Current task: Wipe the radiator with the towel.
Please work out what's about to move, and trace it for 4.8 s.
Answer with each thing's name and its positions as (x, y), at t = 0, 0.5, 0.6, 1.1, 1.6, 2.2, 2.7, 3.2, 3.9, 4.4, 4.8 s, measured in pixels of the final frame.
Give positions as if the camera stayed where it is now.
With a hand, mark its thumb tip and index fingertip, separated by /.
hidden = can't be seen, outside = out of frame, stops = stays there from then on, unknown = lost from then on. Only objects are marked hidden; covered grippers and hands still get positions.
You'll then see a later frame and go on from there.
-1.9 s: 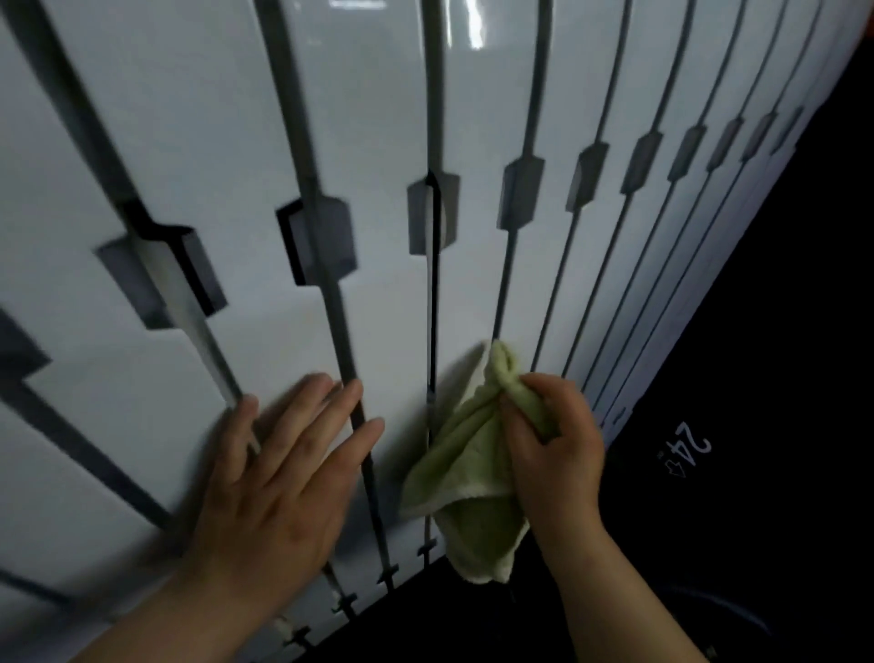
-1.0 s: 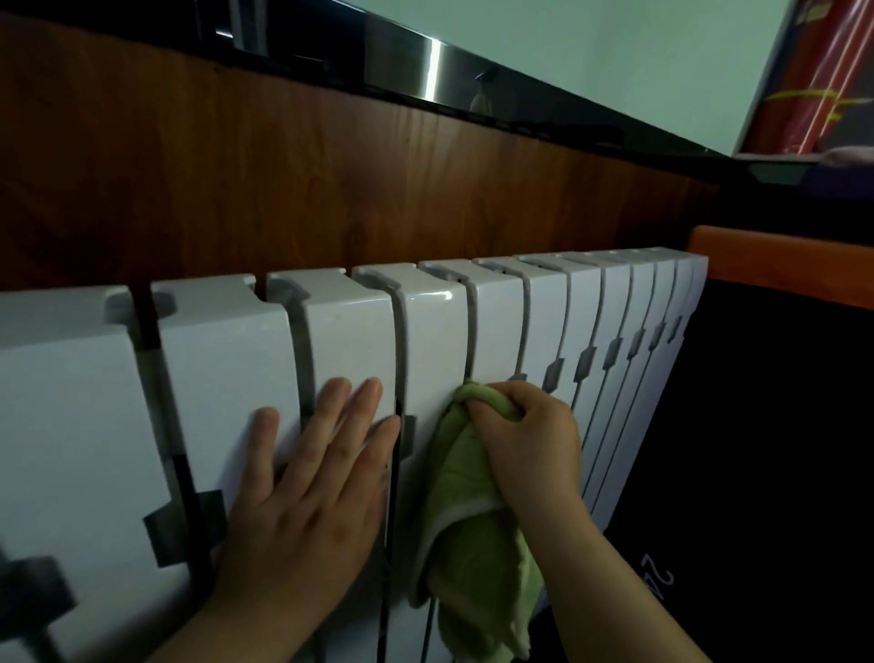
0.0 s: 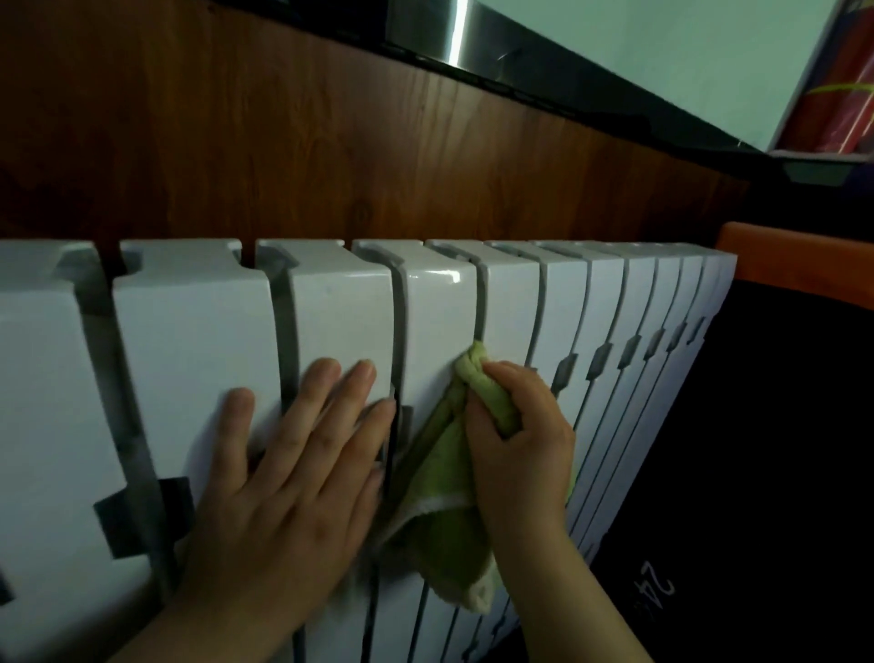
green towel: (444, 485) (439, 546) (482, 532) (587, 503) (441, 582) outside outside outside outside outside outside
left hand: (378, 450)/(373, 366) (377, 442)/(372, 363) (378, 447)/(373, 361) (372, 447)/(372, 371) (372, 514)/(382, 442) (379, 616)/(387, 539) (373, 614)/(386, 551) outside/(383, 619) outside/(390, 627) outside/(387, 620) outside/(387, 619)
right hand: (463, 392)/(467, 360) (438, 434)/(429, 398) (455, 433)/(438, 409) (458, 453)/(442, 422) (448, 455)/(466, 447) (435, 548)/(432, 531) (418, 621)/(422, 598) outside/(402, 662) outside outside outside

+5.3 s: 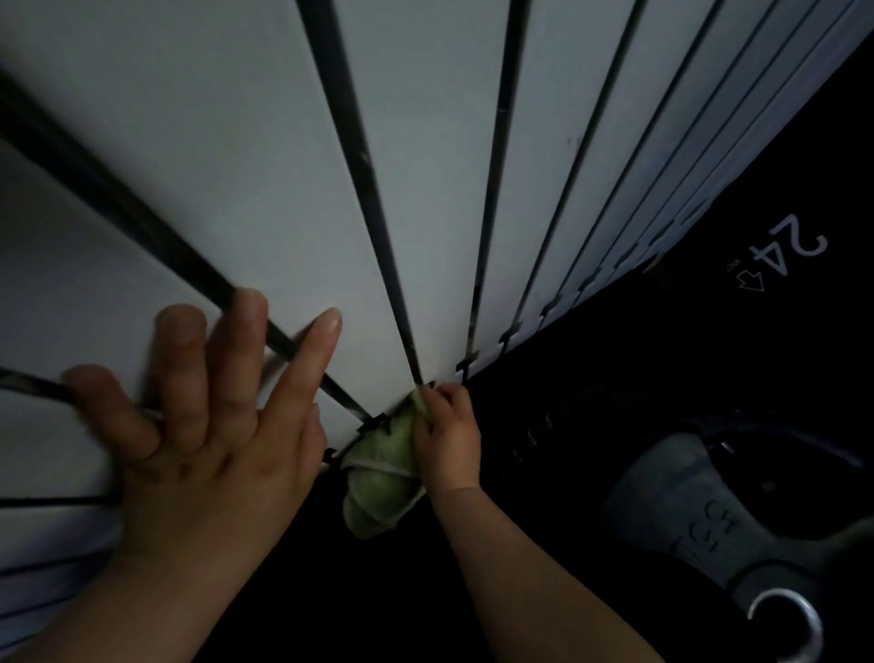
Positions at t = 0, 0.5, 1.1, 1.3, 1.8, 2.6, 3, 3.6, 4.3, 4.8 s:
green towel: (382, 472) (415, 478) (277, 504) hidden hidden hidden hidden hidden hidden hidden
right hand: (427, 398)/(417, 389) (424, 398)/(414, 389) (287, 274)/(226, 244) unknown

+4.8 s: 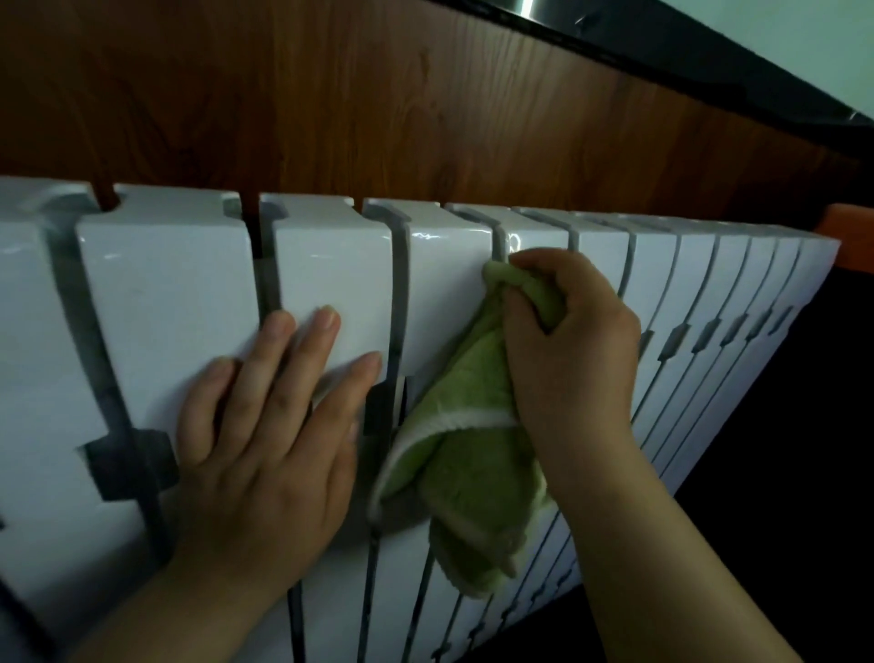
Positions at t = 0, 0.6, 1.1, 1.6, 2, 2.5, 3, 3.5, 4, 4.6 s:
green towel: (467, 437) (436, 478) (421, 587) (411, 645) outside outside outside outside outside outside
left hand: (343, 392)/(351, 321) (358, 400)/(362, 325) (396, 532)/(404, 456) (382, 592)/(400, 528) (376, 576)/(399, 526) (378, 594)/(409, 539) (357, 627)/(405, 574) (374, 629)/(413, 577) (372, 630)/(411, 577) (352, 625)/(410, 572)
right hand: (504, 283)/(495, 256) (473, 347)/(475, 322) (450, 509)/(449, 480) (430, 564)/(433, 544) (416, 619)/(424, 590) (403, 657)/(400, 644) outside outside outside outside

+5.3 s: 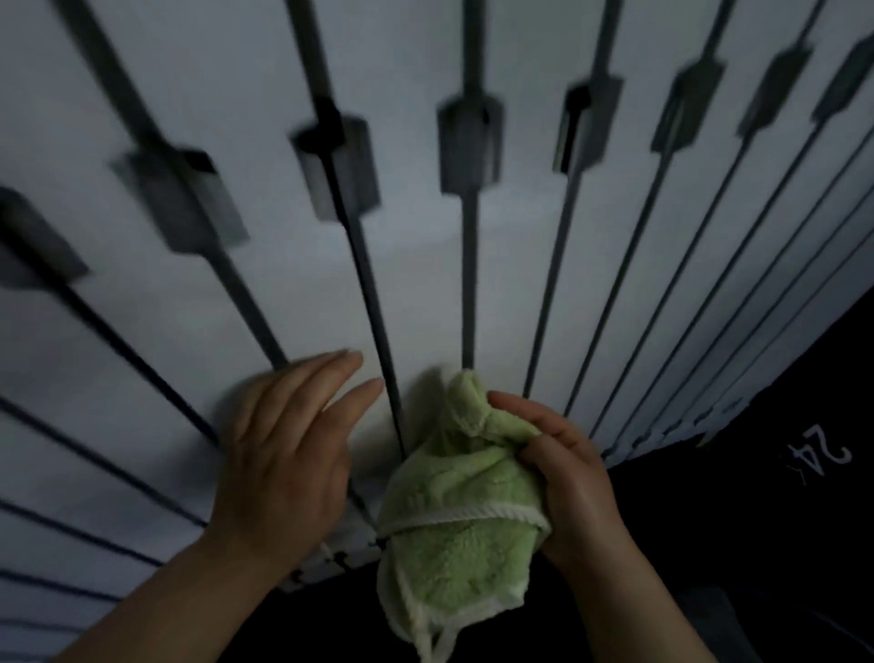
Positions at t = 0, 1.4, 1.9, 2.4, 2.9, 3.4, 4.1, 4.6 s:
green towel: (460, 519) (218, 181) (215, 125) (280, 253) (259, 299) (314, 364) (249, 353) (463, 216)
left hand: (331, 403)/(373, 362) outside outside outside outside outside (119, 165)/(116, 40) (178, 184)/(105, 19)
right hand: (518, 454)/(483, 412) outside outside outside (302, 70)/(301, 48) (351, 211)/(343, 177) (319, 191)/(248, 150) (348, 149)/(342, 159)

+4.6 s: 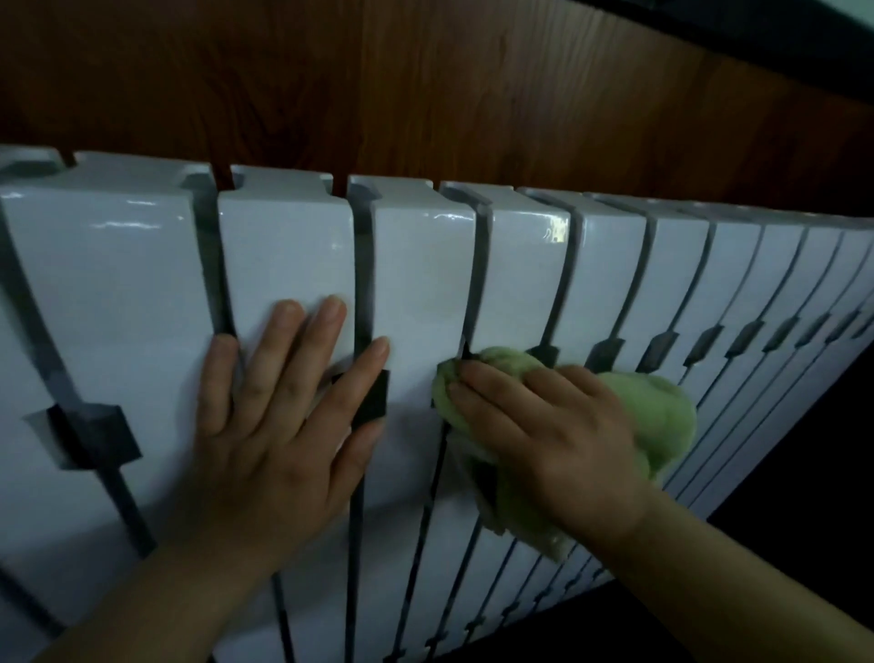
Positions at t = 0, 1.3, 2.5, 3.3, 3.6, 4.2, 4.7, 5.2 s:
green towel: (546, 437) (396, 601) (392, 644) outside outside outside outside outside
left hand: (374, 399)/(368, 313) (377, 405)/(374, 320) (361, 595)/(376, 537) (359, 594)/(377, 541) (361, 593)/(377, 541) (374, 600)/(389, 541) (333, 626)/(390, 569) (335, 628)/(394, 569)
right hand: (477, 384)/(458, 376) (429, 488)/(438, 499) (411, 582)/(418, 582) (400, 658)/(397, 648) (396, 656)/(392, 657) outside outside outside

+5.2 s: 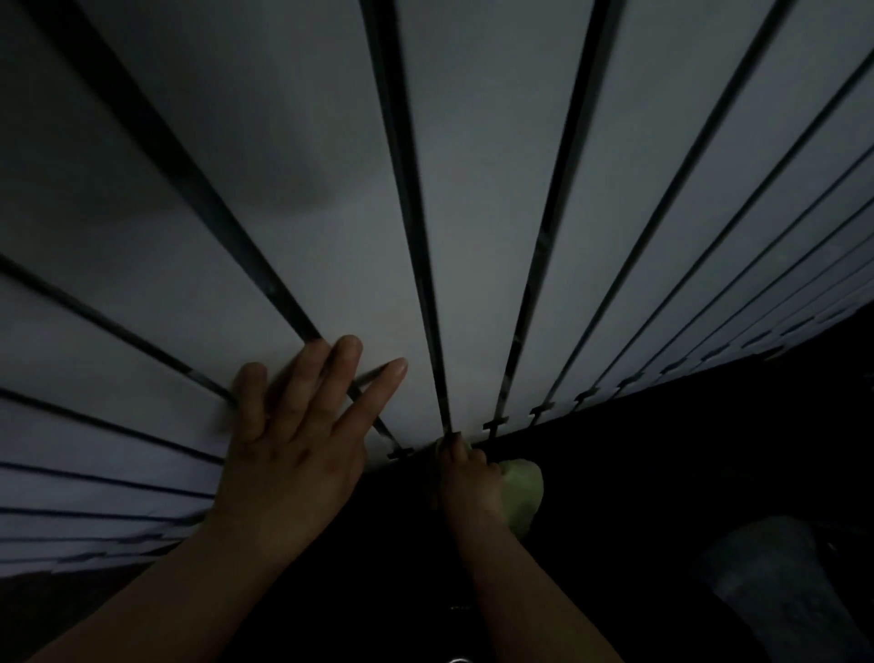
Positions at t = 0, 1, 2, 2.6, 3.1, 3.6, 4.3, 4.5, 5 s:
green towel: (516, 495) (345, 476) hidden hidden (212, 205) (286, 228) hidden hidden hidden
left hand: (344, 417)/(399, 348) (372, 354)/(300, 319) unknown
right hand: (450, 468)/(454, 447) (450, 408)/(262, 313) unknown

